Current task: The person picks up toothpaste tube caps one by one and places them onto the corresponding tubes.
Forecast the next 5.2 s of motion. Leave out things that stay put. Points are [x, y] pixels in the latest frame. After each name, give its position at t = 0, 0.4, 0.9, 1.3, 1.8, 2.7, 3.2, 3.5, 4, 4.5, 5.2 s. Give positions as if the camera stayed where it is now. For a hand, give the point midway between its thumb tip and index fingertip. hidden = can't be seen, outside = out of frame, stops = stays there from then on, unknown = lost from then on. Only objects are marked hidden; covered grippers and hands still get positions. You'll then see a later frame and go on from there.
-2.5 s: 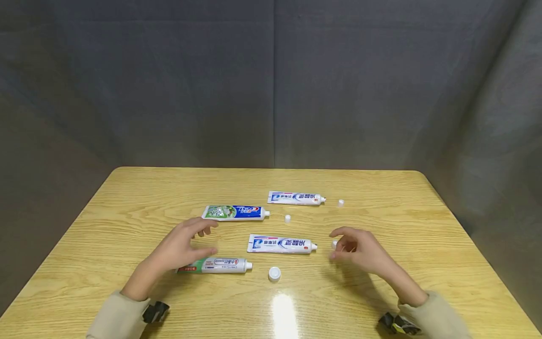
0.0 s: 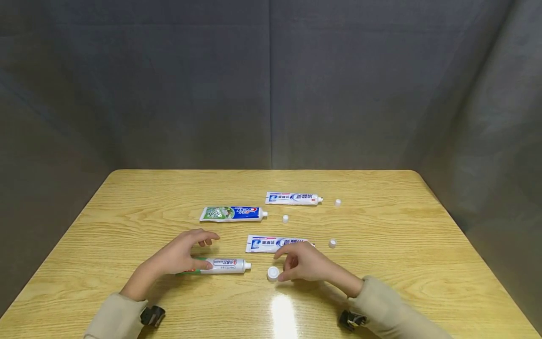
white and green toothpaste tube: [214, 266] [214, 266] [214, 266] [214, 266] [214, 266] [214, 266] [214, 266] [214, 267] [216, 264] [217, 258] [222, 253]
large white cap: [273, 273] [273, 273] [273, 272] [274, 270] [277, 265] [282, 263] [282, 262] [283, 261] [284, 260] [283, 256] [276, 250]
left hand: [221, 247] [221, 249] [221, 249] [221, 250] [221, 255] [221, 262] [221, 263] [220, 263] [220, 260] [222, 256] [224, 252]
right hand: [277, 264] [274, 268] [273, 270] [275, 267] [279, 262] [284, 261] [285, 260] [286, 260] [286, 259] [285, 254] [279, 248]

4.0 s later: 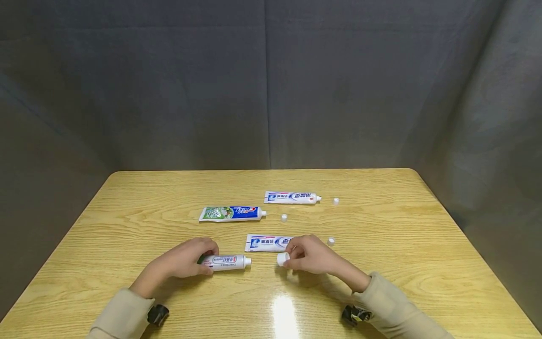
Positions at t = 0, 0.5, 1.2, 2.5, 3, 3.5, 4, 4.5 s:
white and green toothpaste tube: [215, 264] [216, 258] [221, 253] [225, 251] [227, 250] stops
large white cap: [283, 259] [282, 255] [275, 249] [264, 248] stops
left hand: [220, 260] [221, 256] [223, 251] [227, 248] [230, 247] stops
right hand: [285, 257] [284, 253] [277, 247] [266, 245] stops

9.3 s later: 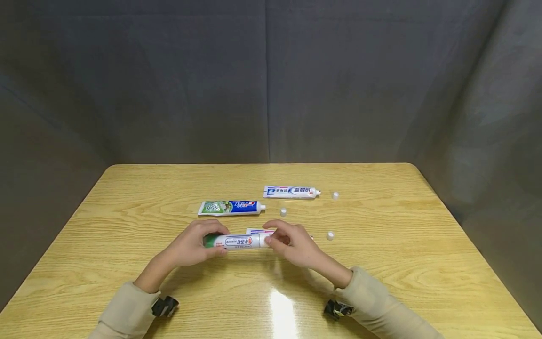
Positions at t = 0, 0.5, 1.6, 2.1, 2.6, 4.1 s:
white and green toothpaste tube: [230, 242] [230, 241] [230, 243] [230, 243] [231, 245] [233, 261]
large white cap: [264, 240] [264, 240] [264, 241] [264, 242] [265, 244] [266, 260]
left hand: [233, 240] [232, 241] [232, 241] [233, 242] [234, 243] [233, 256]
right hand: [265, 231] [267, 239] [266, 240] [266, 240] [268, 241] [270, 256]

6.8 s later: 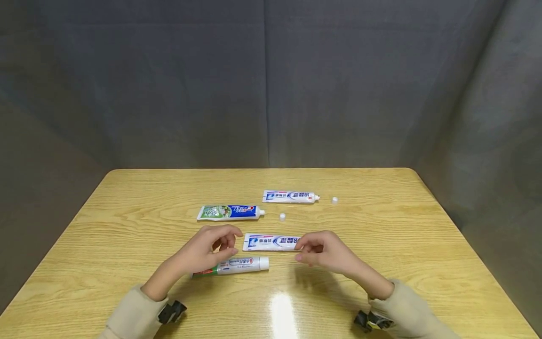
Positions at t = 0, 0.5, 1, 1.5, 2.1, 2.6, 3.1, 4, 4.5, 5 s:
left hand: [244, 240] [250, 237] [254, 234] [258, 229] [262, 228] [267, 228] [269, 232] stops
right hand: [295, 251] [307, 245] [322, 238] [324, 234] [323, 237] [324, 236] [323, 231] stops

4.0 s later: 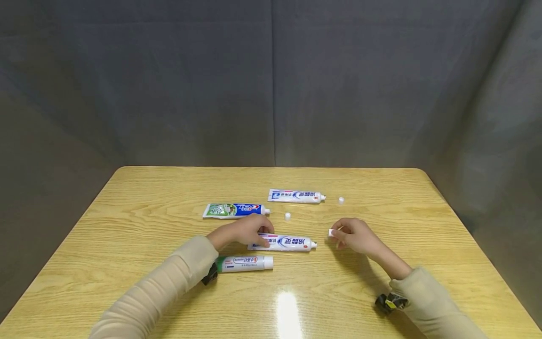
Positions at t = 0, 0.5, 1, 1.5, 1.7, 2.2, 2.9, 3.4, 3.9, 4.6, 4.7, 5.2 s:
white and blue toothpaste tube: [282, 243] [282, 243] [281, 239] [281, 233] [281, 232] [283, 229] [283, 228] [284, 229] stops
left hand: [274, 237] [273, 238] [272, 235] [272, 231] [273, 230] [274, 227] stops

